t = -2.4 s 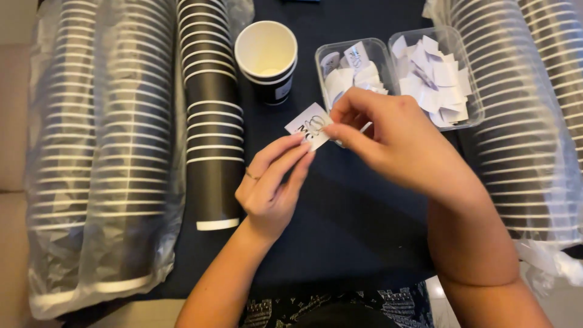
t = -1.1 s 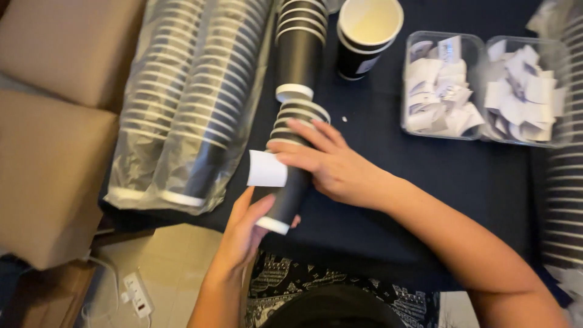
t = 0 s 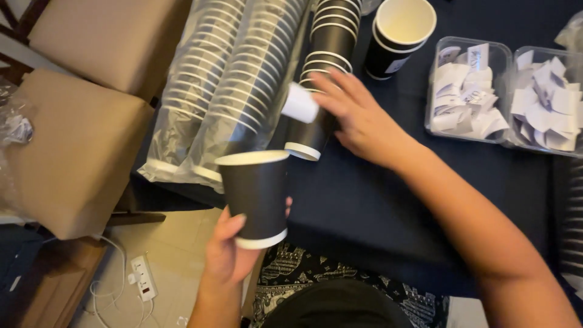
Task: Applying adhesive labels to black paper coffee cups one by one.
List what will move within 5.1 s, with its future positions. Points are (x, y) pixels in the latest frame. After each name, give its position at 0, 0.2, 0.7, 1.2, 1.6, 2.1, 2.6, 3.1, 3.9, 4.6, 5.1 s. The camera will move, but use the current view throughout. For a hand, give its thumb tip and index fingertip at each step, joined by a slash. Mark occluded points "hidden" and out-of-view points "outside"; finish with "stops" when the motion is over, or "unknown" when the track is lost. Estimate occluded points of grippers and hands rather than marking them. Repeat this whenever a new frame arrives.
black paper cup: (256, 199) (313, 173) (460, 102) (457, 115) (456, 115) (452, 117) (445, 114) (440, 106) (432, 110) (419, 59) (410, 27)
white MC Coffee label: (301, 103) (373, 87) outside (484, 119) (464, 132) (457, 132) (444, 128) (432, 111) (437, 118) hidden hidden
left hand: (245, 219)/(267, 177) (309, 194)/(316, 149) (403, 99)/(464, 110) (417, 112)/(447, 117) (438, 131)/(442, 114) (443, 139)/(441, 117) (428, 118)/(433, 106) (408, 103)/(444, 119) (399, 106)/(413, 90) (402, 118)/(388, 78) (404, 113)/(399, 82)
right hand: (343, 137)/(318, 98) (388, 130)/(398, 83) outside (496, 110)/(510, 116) (470, 126)/(487, 133) (460, 123)/(482, 131) (421, 96)/(490, 111) (426, 113)/(490, 106) (425, 84)/(480, 91) unknown

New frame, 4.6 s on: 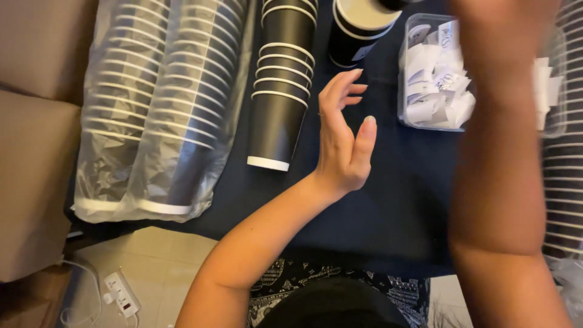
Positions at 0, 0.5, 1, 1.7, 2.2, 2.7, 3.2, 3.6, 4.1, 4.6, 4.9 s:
black paper cup: (383, 48) (370, 6) (370, 6) hidden hidden hidden hidden hidden hidden hidden hidden
white MC Coffee label: hidden hidden hidden (393, 95) (396, 105) (398, 108) (400, 108) (402, 109) (402, 109) (417, 119) (401, 92)
left hand: (371, 122)/(351, 74) (372, 116)/(363, 78) (386, 113)/(393, 97) (396, 113)/(396, 93) (403, 124)/(400, 102) (408, 126)/(403, 104) (411, 128)/(407, 104) (413, 128)/(409, 104) (412, 129)/(409, 105) (409, 124)/(412, 121) (376, 94)/(381, 95)

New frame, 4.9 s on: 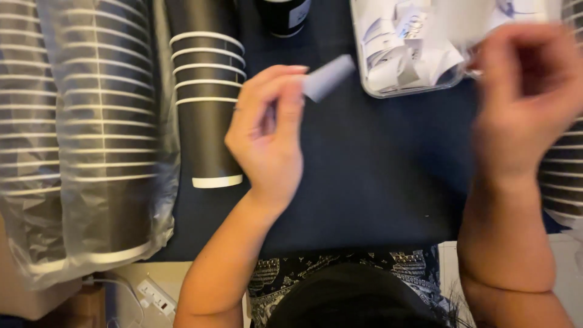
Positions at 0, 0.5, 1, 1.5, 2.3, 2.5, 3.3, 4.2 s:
black paper cup: (210, 142) (210, 142) (210, 142) (232, 214) (246, 261) (239, 278) (385, 126) (387, 118)
black paper cup: (210, 90) (210, 90) (210, 90) (232, 152) (234, 163) (239, 166) (236, 161) (236, 161)
short stack of black paper cups: (208, 58) (208, 58) (208, 58) (231, 122) (208, 104) (205, 107) (199, 107) (199, 107)
white MC Coffee label: (328, 77) (357, 82) (403, 71) (303, 89) (262, 60) (255, 54) (467, 97) (398, 131)
left hand: (296, 87)/(305, 86) (350, 116)/(342, 102) (284, 131)/(177, 105) (254, 214)/(206, 178) (231, 256)/(263, 234) (213, 272)/(265, 241) (338, 115)/(406, 97) (368, 120)/(377, 89)
right hand: (495, 38)/(494, 46) (450, 71)/(429, 76) (411, 85)/(422, 84) (305, 170)/(320, 109) (213, 147)/(268, 86) (221, 144)/(272, 82) (535, 81)/(505, 85) (421, 106)/(436, 118)

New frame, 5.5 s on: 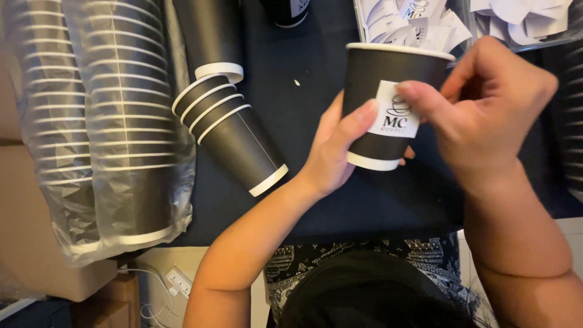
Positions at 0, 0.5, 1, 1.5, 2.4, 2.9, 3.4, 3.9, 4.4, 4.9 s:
black paper cup: (387, 106) (373, 114) (304, 29) outside hidden hidden hidden hidden hidden hidden
white MC Coffee label: (395, 109) (391, 138) hidden hidden hidden hidden hidden hidden hidden hidden
white MC Coffee label: hidden hidden hidden hidden (367, 93) (354, 77) (349, 83) (352, 85) stops
left hand: (372, 109)/(387, 92) (356, 121)/(346, 57) (318, 157)/(281, 114) (311, 125)/(301, 83) (357, 99)/(361, 88) (358, 99)/(364, 93) (364, 105)/(354, 77) (367, 107)/(357, 78) stops
right hand: (395, 83)/(450, 104) (396, 95)/(438, 13) unknown

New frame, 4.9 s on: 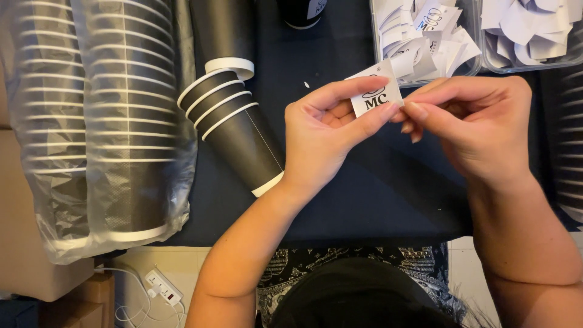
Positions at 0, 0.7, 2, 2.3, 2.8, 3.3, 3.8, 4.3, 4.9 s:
black paper cup: (249, 149) (249, 149) (249, 149) (240, 146) (305, 225) (261, 256) (344, 182) (382, 115) (372, 115)
short stack of black paper cups: (215, 94) (215, 94) (215, 94) (213, 98) (290, 164) (221, 120) (212, 124) stops
white MC Coffee label: (375, 89) (374, 90) (425, 138) (365, 110) (318, 88) (228, 49) (454, 3) outside (410, 138)
left hand: (390, 113)/(382, 83) (390, 113)/(382, 86) (412, 185)/(405, 160) (278, 156)/(187, 130) (329, 249)/(236, 176) (213, 270)/(281, 218) (289, 173)/(340, 139) (401, 153)/(381, 89) (384, 133)/(369, 82)
right hand: (407, 107)/(408, 107) (404, 108)/(406, 107) (445, 128)/(443, 136) (389, 129)/(389, 110) (276, 221)/(329, 102) (210, 170)/(264, 62) (411, 138)/(471, 36) (397, 111)/(522, 16) (420, 115)/(429, 125)

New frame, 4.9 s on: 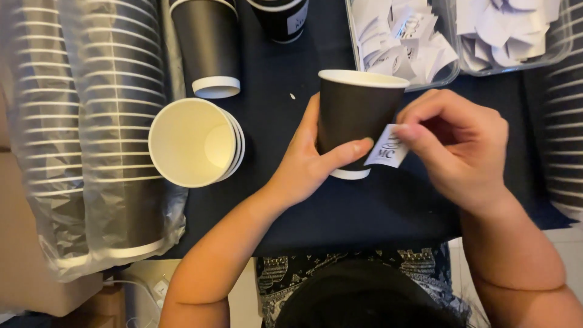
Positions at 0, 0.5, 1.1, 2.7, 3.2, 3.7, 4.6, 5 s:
white MC Coffee label: (389, 147) (377, 144) (371, 144) hidden hidden hidden hidden hidden
pair of white MC Coffee labels: hidden hidden hidden hidden hidden hidden (423, 13) (351, 101)
left hand: (363, 143)/(348, 93) (352, 140)/(335, 90) (352, 129)/(338, 93) (292, 132)/(260, 66) (311, 120)/(288, 70) (316, 114)/(313, 75) (330, 110)/(329, 87) (333, 108)/(334, 89)
right hand: (397, 124)/(407, 132) (377, 123)/(391, 133) (365, 128)/(391, 135) unknown

